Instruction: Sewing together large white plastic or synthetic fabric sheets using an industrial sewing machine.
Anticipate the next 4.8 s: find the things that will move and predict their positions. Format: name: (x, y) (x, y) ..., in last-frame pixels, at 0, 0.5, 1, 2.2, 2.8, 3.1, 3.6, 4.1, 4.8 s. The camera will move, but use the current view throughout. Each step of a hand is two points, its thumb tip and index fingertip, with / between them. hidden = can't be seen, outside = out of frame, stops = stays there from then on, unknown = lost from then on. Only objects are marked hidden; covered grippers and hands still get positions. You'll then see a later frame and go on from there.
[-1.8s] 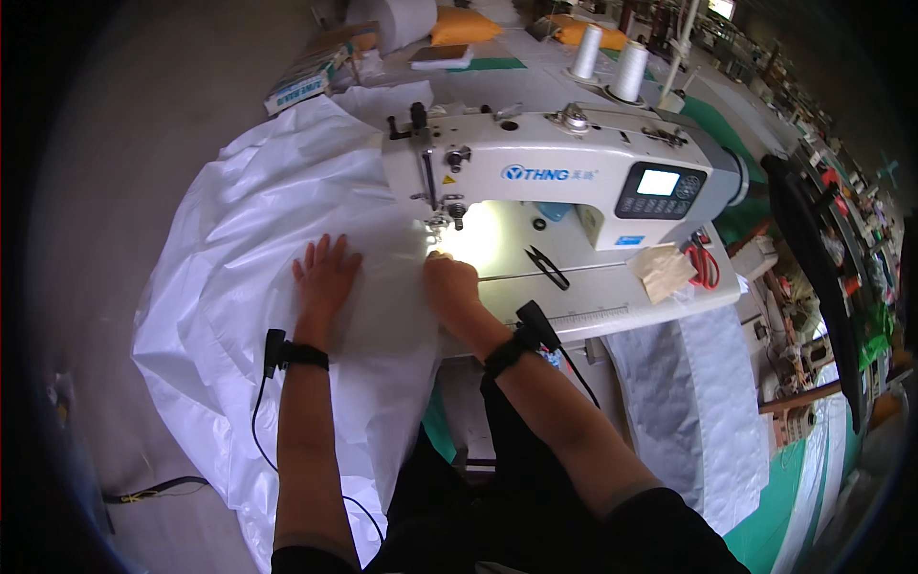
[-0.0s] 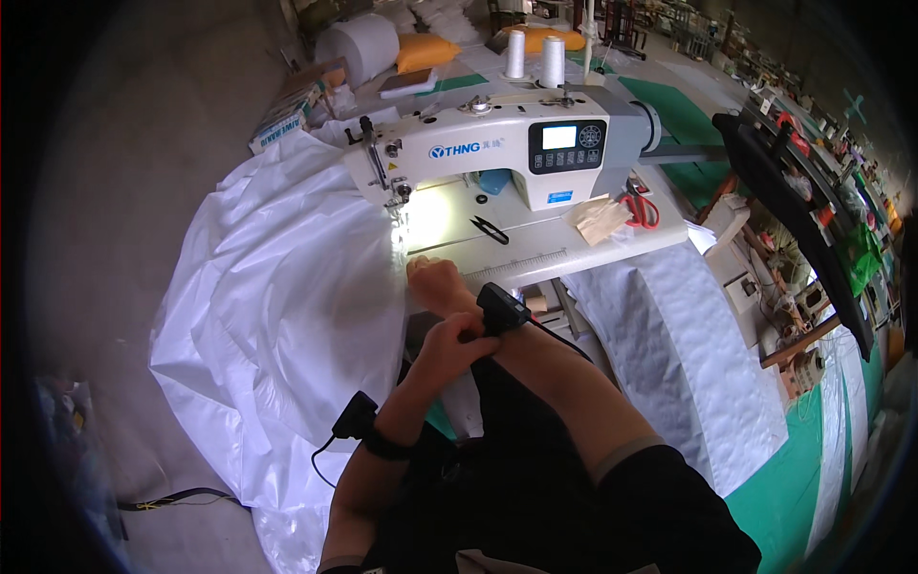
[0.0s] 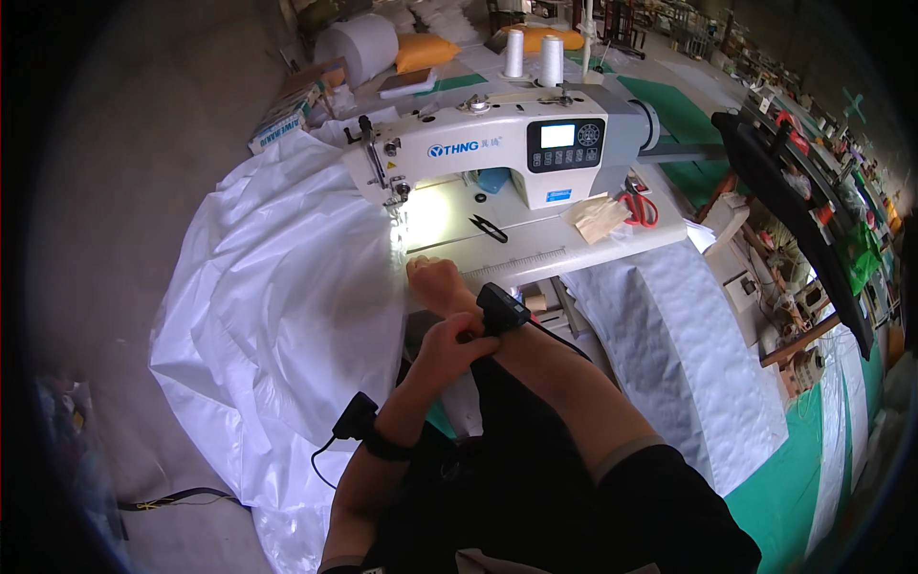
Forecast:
large white plastic fabric sheet: (284, 309) (280, 313) (280, 313) (280, 313) (256, 349) (258, 349) (258, 314) (241, 323) (269, 291)
left hand: (491, 344)/(482, 334) (494, 366)/(500, 356) (502, 374)/(502, 361) (355, 352)/(338, 335) (329, 299)/(318, 286) (393, 358)/(388, 363) (371, 392)/(382, 388) (210, 435)/(214, 430) (177, 402)/(177, 400)
right hand: (420, 276)/(420, 271) (420, 268)/(420, 266) (447, 247)/(436, 253) (418, 342)/(425, 337) (378, 382)/(371, 379) (373, 379)/(368, 377) (365, 398)/(349, 388) (342, 297)/(338, 290) (464, 342)/(460, 324)

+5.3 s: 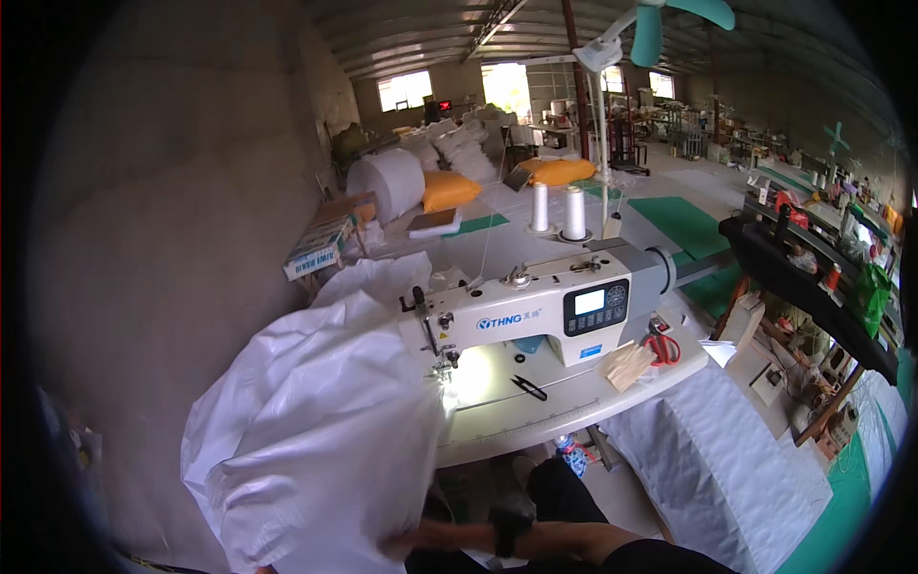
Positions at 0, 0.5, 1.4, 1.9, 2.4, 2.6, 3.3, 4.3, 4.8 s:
large white plastic fabric sheet: (318, 423) (344, 459) (309, 437) (337, 447) (336, 444) (334, 431) (328, 395) (322, 387) (326, 400)
left hand: (321, 518)/(319, 516) outside (389, 444)/(380, 430) (465, 485)/(465, 483) (384, 429)/(385, 423) (381, 404)/(374, 397) (385, 404)/(383, 388) (423, 373)/(429, 361) (420, 408)/(423, 399)
right hand: (407, 550)/(392, 540) (490, 480)/(488, 483) (416, 507)/(423, 489) (447, 563)/(432, 554) (449, 531)/(453, 538) (449, 532)/(453, 541) (447, 418)/(436, 401) (393, 448)/(393, 426) (420, 464)/(411, 440)

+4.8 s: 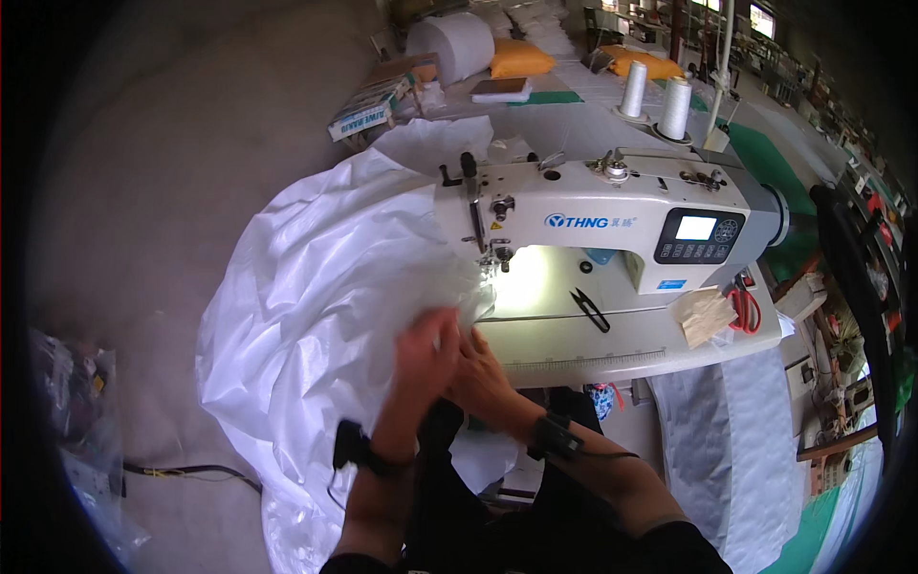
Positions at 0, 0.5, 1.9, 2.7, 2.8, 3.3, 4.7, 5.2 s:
large white plastic fabric sheet: (327, 309) (315, 312) (334, 276) (324, 314) (320, 316) (335, 321) (328, 319) (326, 319)
left hand: (450, 323)/(456, 310) (443, 273)/(436, 276) (483, 228)/(481, 219) (447, 343)/(443, 330) (441, 350)/(437, 335) (488, 363)/(486, 361) (476, 300)/(480, 292) (480, 301)/(480, 297)
right hand: (440, 382)/(434, 352) (440, 387)/(438, 369) (404, 388)/(397, 369) (450, 412)/(442, 399) (461, 393)/(458, 382) (501, 307)/(497, 303) stops

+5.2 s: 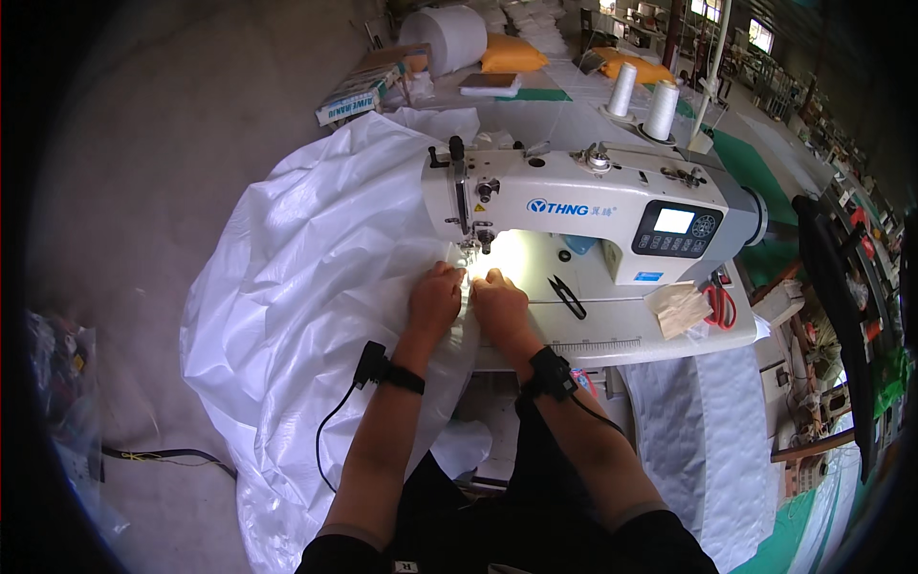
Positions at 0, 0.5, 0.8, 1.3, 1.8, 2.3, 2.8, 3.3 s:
large white plastic fabric sheet: (313, 294) (311, 291) (309, 289) (307, 295) (309, 296) (311, 308) (278, 328) (248, 334)
left hand: (465, 283)/(465, 279) (462, 285)/(463, 281) (462, 285)/(468, 275) (464, 284)/(470, 274) (468, 281)/(473, 271) (458, 461)/(472, 458) (285, 399)/(289, 383) (149, 335)/(152, 318)
right hand: (481, 290)/(483, 292) (471, 304)/(473, 295) (473, 306)/(473, 297) (472, 305)/(474, 294) (477, 302)/(478, 294) (445, 400)/(450, 394) (382, 408)/(356, 389) (346, 342)/(342, 340)

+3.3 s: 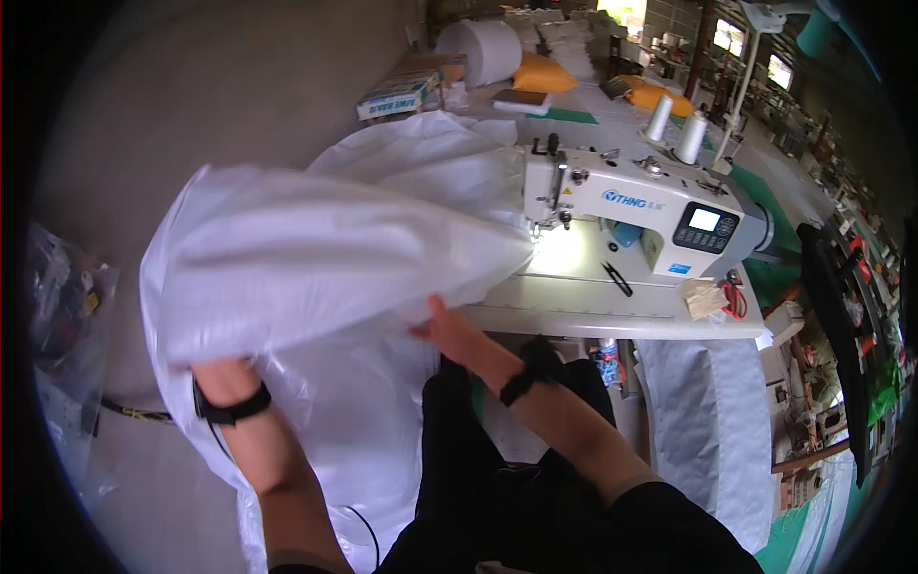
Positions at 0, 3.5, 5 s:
large white plastic fabric sheet: (330, 280) (605, 321) (396, 272)
right hand: (419, 303)/(410, 304) (673, 333)/(678, 298) (482, 398)/(474, 389)

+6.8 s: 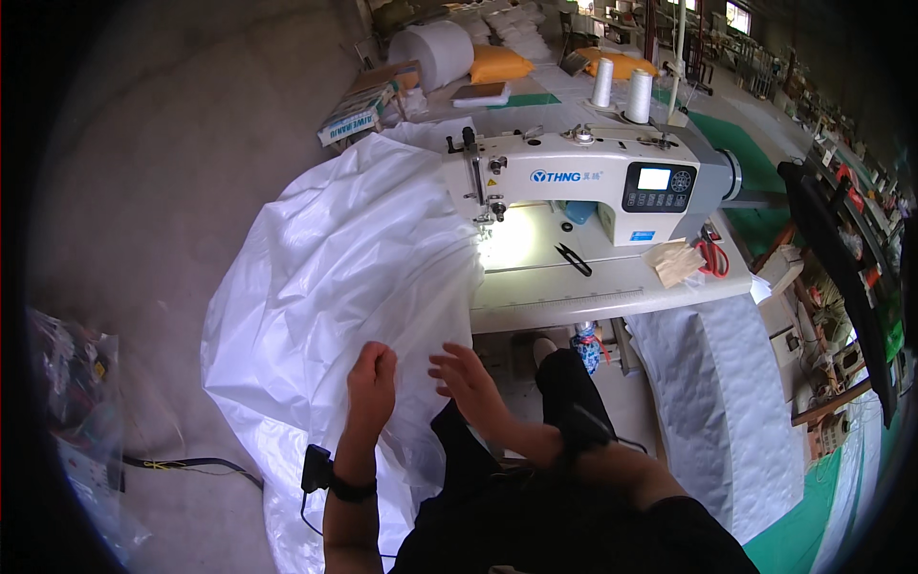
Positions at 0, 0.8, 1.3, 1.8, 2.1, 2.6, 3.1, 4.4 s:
large white plastic fabric sheet: (337, 309) (331, 302) (342, 316) (333, 304) (324, 298) (333, 283) (339, 292) (352, 325)
left hand: (393, 355)/(392, 357) (365, 335)/(370, 317) (345, 310)/(350, 295) (379, 309)/(384, 295) (380, 341)/(386, 329) (377, 332)/(379, 323) (377, 343)/(386, 337) (410, 369)/(414, 359)
right hand: (443, 370)/(436, 363) (456, 377)/(458, 376) (485, 434)/(488, 440) (416, 318)/(413, 311) (387, 391)/(380, 388) (490, 247)/(499, 248) (465, 362)/(473, 342) (515, 347)/(516, 341)

